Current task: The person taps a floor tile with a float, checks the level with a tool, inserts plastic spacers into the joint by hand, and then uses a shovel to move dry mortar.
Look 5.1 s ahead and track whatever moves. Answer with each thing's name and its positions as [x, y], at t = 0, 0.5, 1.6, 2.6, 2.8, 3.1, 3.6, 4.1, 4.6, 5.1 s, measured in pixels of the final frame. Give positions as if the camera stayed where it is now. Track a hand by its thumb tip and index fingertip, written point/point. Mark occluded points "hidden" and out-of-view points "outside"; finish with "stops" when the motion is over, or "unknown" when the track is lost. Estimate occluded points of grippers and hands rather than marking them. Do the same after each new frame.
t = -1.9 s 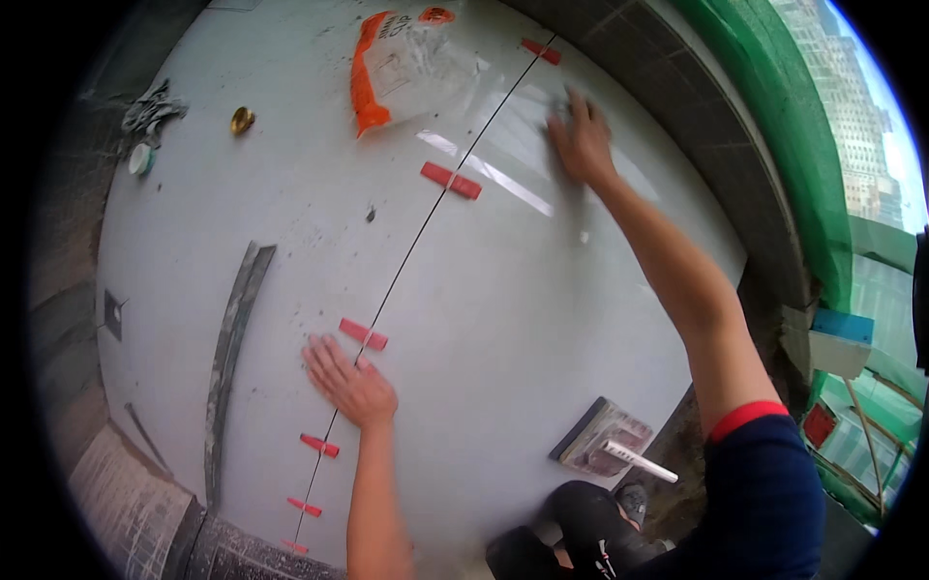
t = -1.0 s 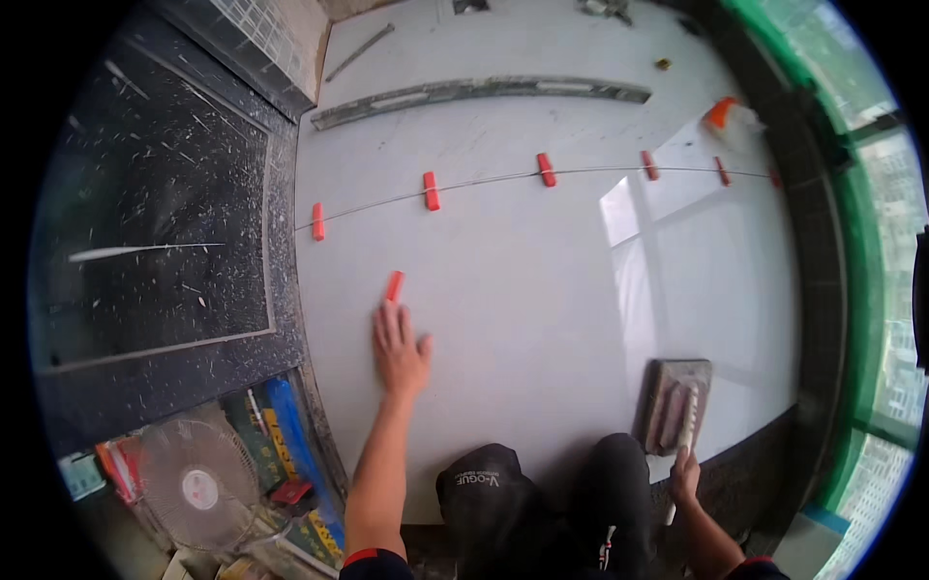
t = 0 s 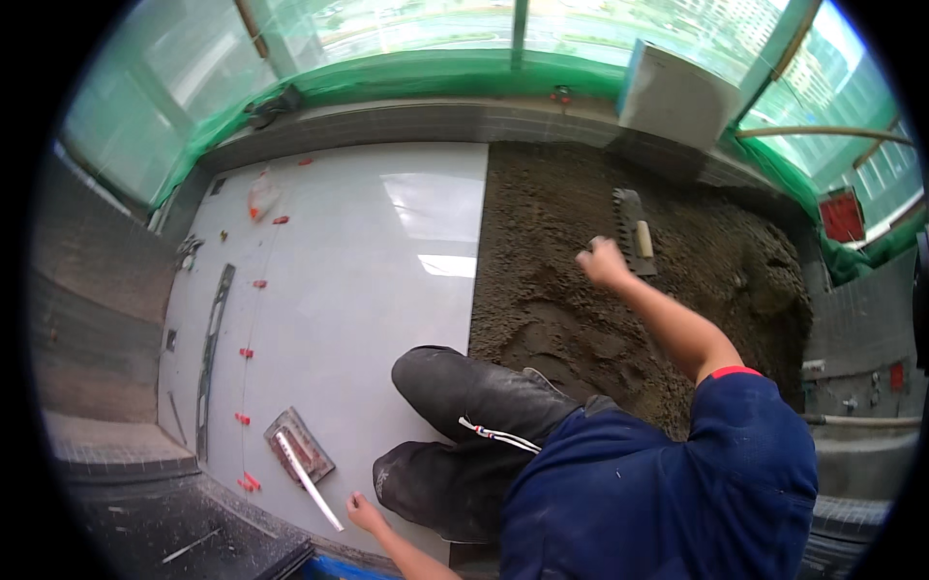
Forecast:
notched trowel with wooden handle: [636, 233] [645, 233] [578, 322] [578, 322] [578, 322] [576, 329] [620, 283] [637, 367] [647, 405] [630, 340]
left hand: [354, 493]/[356, 494] [387, 440]/[348, 448] [361, 439]/[336, 448] [455, 272]/[426, 260] [456, 271]/[427, 259] [460, 270]/[426, 258] [440, 366]/[419, 340] [431, 365]/[411, 345] [427, 365]/[407, 348] [435, 382]/[416, 367]
right hand: [580, 259]/[594, 249] [640, 223]/[646, 234] [554, 261]/[568, 244] [489, 164]/[495, 158] [531, 218]/[538, 222] [583, 347]/[599, 346] [606, 305]/[618, 303] [631, 387]/[636, 379] [635, 423]/[639, 416] [612, 358]/[620, 346]

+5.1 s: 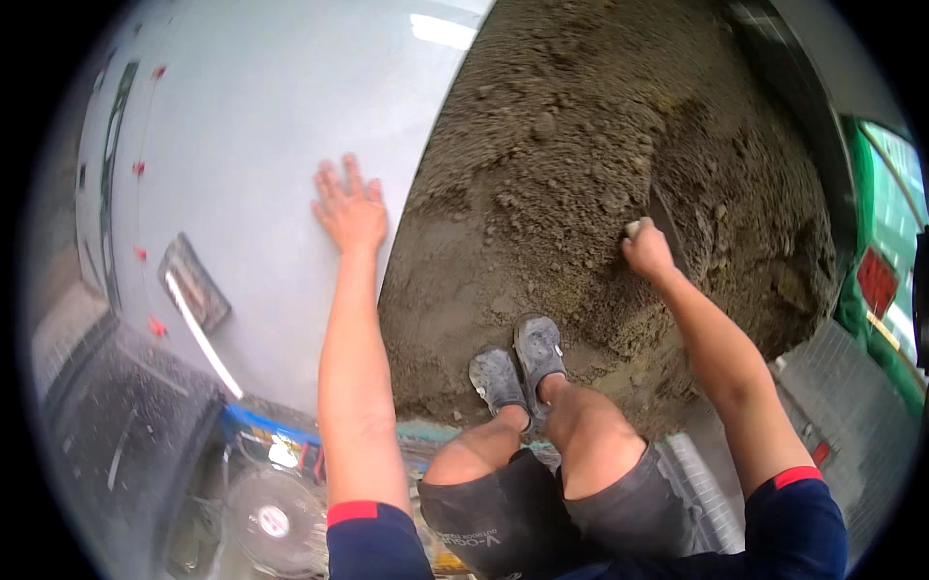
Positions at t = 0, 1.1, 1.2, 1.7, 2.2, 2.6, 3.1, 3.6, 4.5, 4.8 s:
notched trowel with wooden handle: [656, 225] [703, 375] [720, 362] [836, 298] stops
long-handled shovel: [778, 469] [778, 469] [778, 469] [778, 469] [761, 475] [776, 491] [816, 488] [830, 476] [826, 378] [809, 393]
left hand: [369, 186]/[345, 160] [501, 544]/[492, 548] [491, 546]/[480, 548] [495, 564]/[486, 565] [578, 553]/[554, 556] [659, 539]/[642, 536] [735, 499]/[718, 499] [817, 426]/[815, 431] [810, 313]/[807, 316] [818, 370]/[815, 372]
right hand: [626, 235]/[640, 224] [708, 407]/[714, 388] [727, 395]/[732, 379] [811, 377]/[814, 370] [761, 495]/[762, 494] [772, 524]/[772, 525] [816, 550]/[815, 548] unknown

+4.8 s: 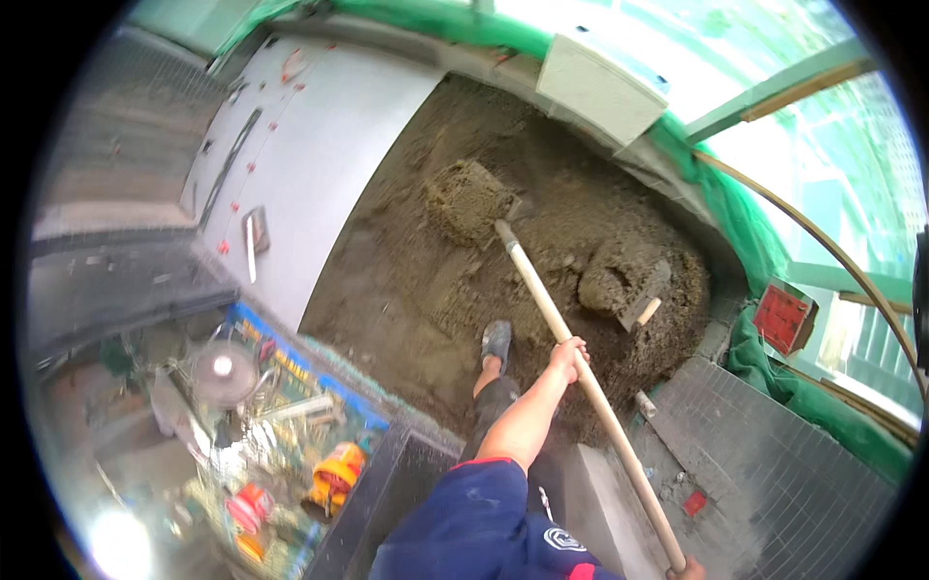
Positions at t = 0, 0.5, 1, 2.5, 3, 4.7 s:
long-handled shovel: [581, 365] [552, 424] [586, 414] [549, 441] [623, 431] [697, 492]
left hand: [582, 339]/[579, 342] [557, 370]/[551, 377] [596, 389]/[597, 393] [545, 392]/[543, 401] [625, 401]/[625, 401] [681, 397]/[676, 400]
right hand: [668, 570]/[679, 561] outside outside [709, 573]/[721, 562] outside unknown

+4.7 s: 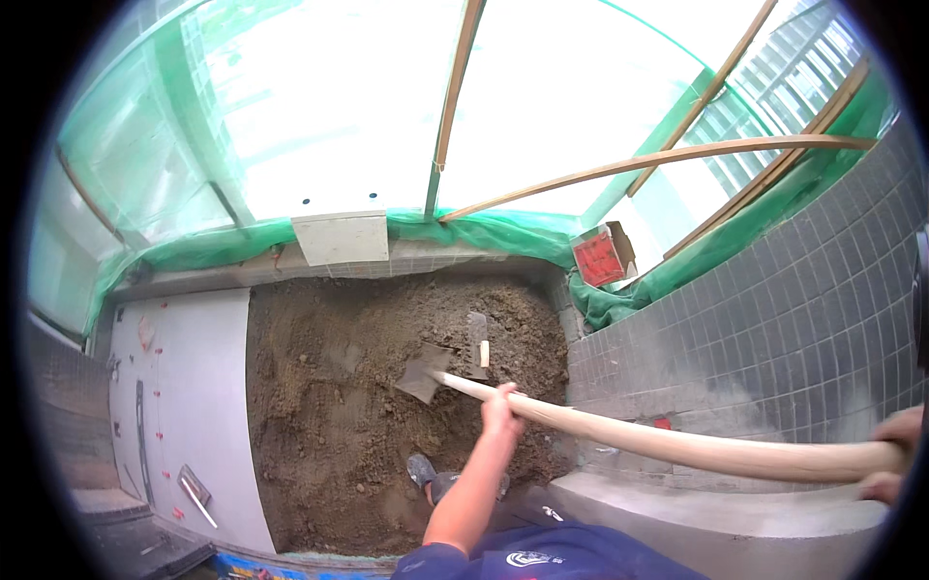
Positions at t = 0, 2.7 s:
long-handled shovel: [581, 423] [511, 365]
left hand: [511, 385]/[512, 390] [469, 342]/[473, 352]

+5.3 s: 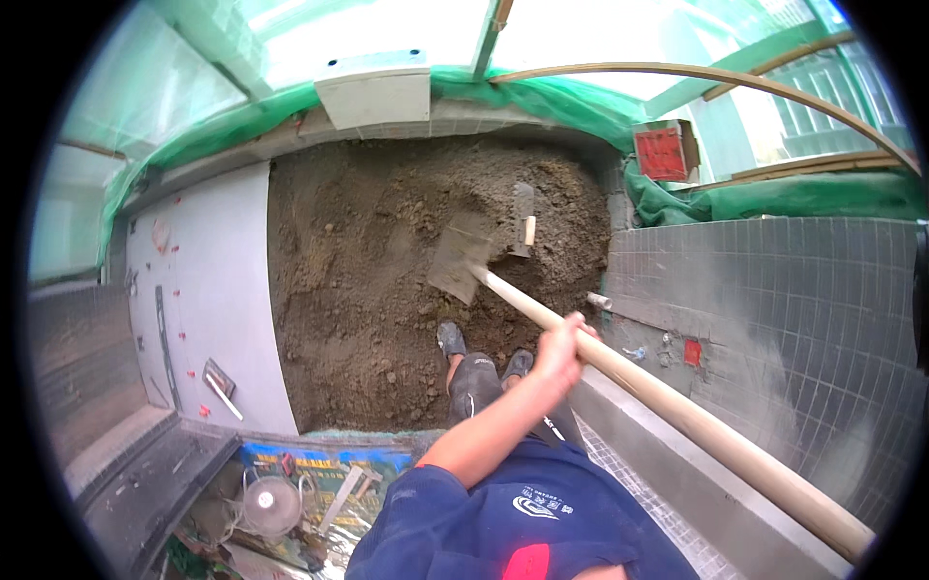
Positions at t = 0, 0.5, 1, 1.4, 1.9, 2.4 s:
long-handled shovel: [610, 362] [615, 391] [628, 360] [584, 368] [542, 357] [483, 377]
left hand: [578, 316]/[580, 324] [607, 353]/[603, 359] [598, 308]/[596, 309] [574, 331]/[572, 333] [560, 354]/[557, 358] [501, 361]/[498, 369]

